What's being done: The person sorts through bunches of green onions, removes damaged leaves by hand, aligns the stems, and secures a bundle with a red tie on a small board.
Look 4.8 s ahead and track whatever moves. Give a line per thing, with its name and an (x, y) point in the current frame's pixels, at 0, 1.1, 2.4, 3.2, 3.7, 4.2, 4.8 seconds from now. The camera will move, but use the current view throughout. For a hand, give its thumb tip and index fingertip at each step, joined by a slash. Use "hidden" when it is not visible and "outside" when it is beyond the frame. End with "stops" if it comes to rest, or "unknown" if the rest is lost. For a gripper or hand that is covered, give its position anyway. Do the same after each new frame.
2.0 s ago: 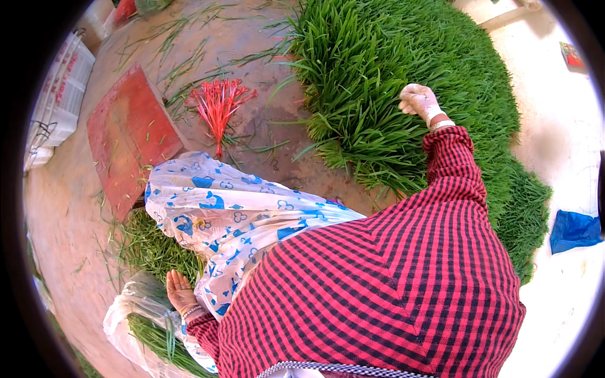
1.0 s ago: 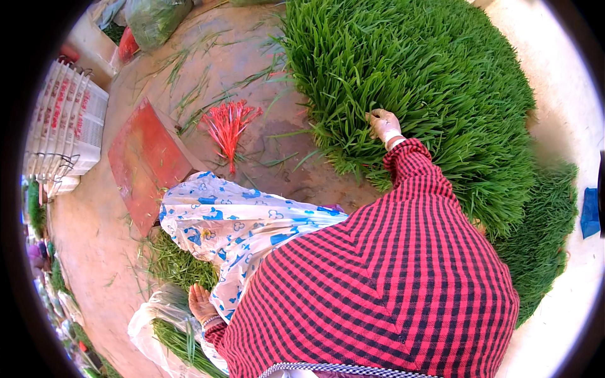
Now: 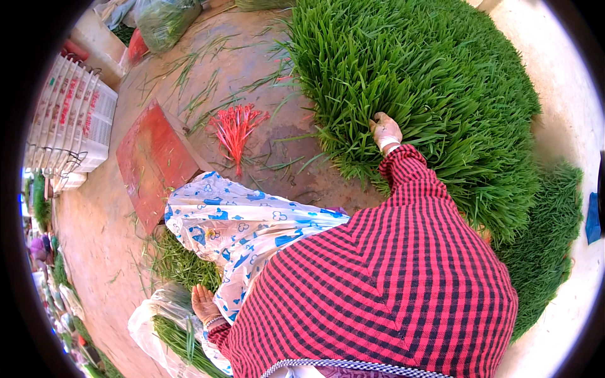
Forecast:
single red tie: hidden hidden hidden hidden (234, 137) (167, 107) (134, 229)
single green onion leaf: (374, 115) (318, 57) hidden hidden hidden hidden hidden
left hand: (191, 295)/(192, 287) (197, 296)/(198, 287) (209, 287)/(212, 281) (194, 301)/(190, 301) (179, 261)/(177, 256) (190, 311)/(187, 308) outside
right hand: (371, 122)/(375, 119) (309, 82)/(311, 89) (346, 59)/(347, 63) (247, 136)/(245, 133) (241, 131)/(242, 131) (186, 84)/(185, 85) (153, 197)/(141, 197)

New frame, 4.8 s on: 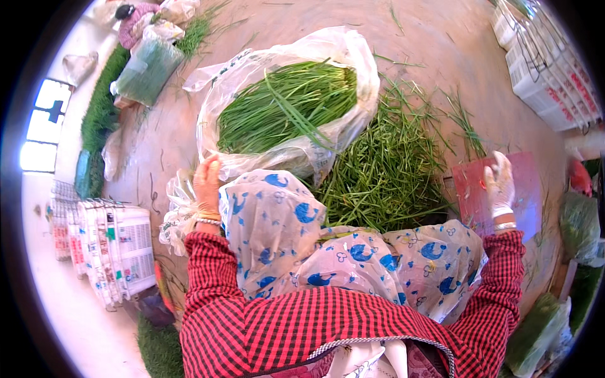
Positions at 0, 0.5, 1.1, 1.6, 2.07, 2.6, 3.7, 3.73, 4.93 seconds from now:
bunch of green onions: hidden hidden hidden hidden (307, 105) (320, 91) (275, 70) (274, 70) (160, 87)
left hand: (220, 158)/(222, 152) (284, 85)/(268, 84) (283, 89)/(290, 77) (281, 114)/(276, 98) (299, 115)/(297, 105) (331, 106)/(320, 59) (278, 73)/(274, 63) (278, 74)/(274, 64) (155, 93)/(160, 58)
right hand: (487, 173)/(494, 157) (293, 141)/(295, 120) (354, 71)/(355, 70) (348, 77)/(356, 74) (349, 82)/(356, 75) (347, 60)/(349, 64) (344, 86)/(351, 69) (335, 91)/(342, 67) (217, 132)/(228, 45)

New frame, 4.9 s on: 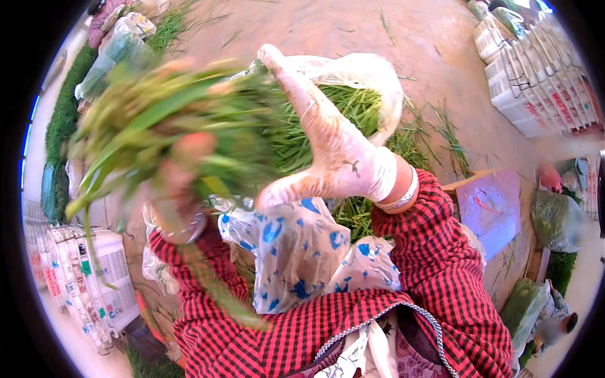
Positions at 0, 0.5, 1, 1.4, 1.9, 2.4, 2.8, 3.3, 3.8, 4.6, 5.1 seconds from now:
bunch of green onions: (175, 128) (451, 239) (345, 202) (437, 230) (408, 230) (409, 223) (414, 214) (424, 169) (395, 216) (444, 207) (384, 231)
left hand: (177, 145)/(163, 74) (443, 308)/(436, 150) (386, 233)/(388, 186) (433, 203)/(446, 201) (421, 237)/(433, 238) (437, 239)/(448, 238) (432, 256)/(442, 241) (424, 238)/(430, 235) (414, 221)/(420, 223) (408, 254)/(415, 230) (328, 299)/(349, 279)
right hand: (274, 197)/(276, 71) (430, 220)/(449, 177) (362, 320)/(471, 166) (432, 255)/(447, 202) (403, 243)/(422, 220) (407, 245)/(431, 214) (432, 233)/(436, 212) (447, 186)/(441, 178) (407, 249)/(416, 240) (481, 213)/(463, 188) (447, 194)/(431, 181)

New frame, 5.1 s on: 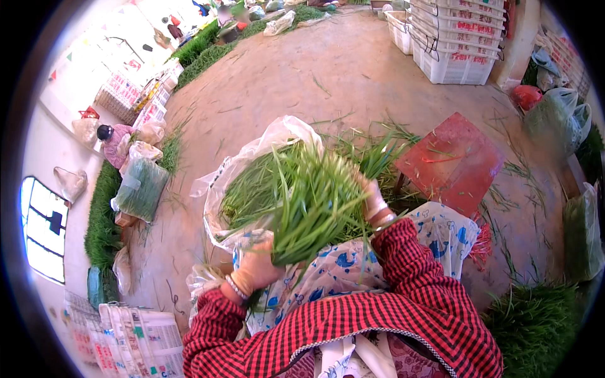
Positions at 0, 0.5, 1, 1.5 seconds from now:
bunch of green onions: (310, 210) (307, 232) (282, 250) (284, 244)
small handful of damaged leaves: hidden (361, 169) (405, 155) hidden
left hand: (286, 261)/(296, 244) (300, 283)/(295, 257) (278, 302)/(278, 283) (287, 291)/(283, 273)
right hand: (356, 169)/(346, 169) (352, 179)/(355, 178) (394, 151)/(397, 156) (314, 211)/(310, 199)

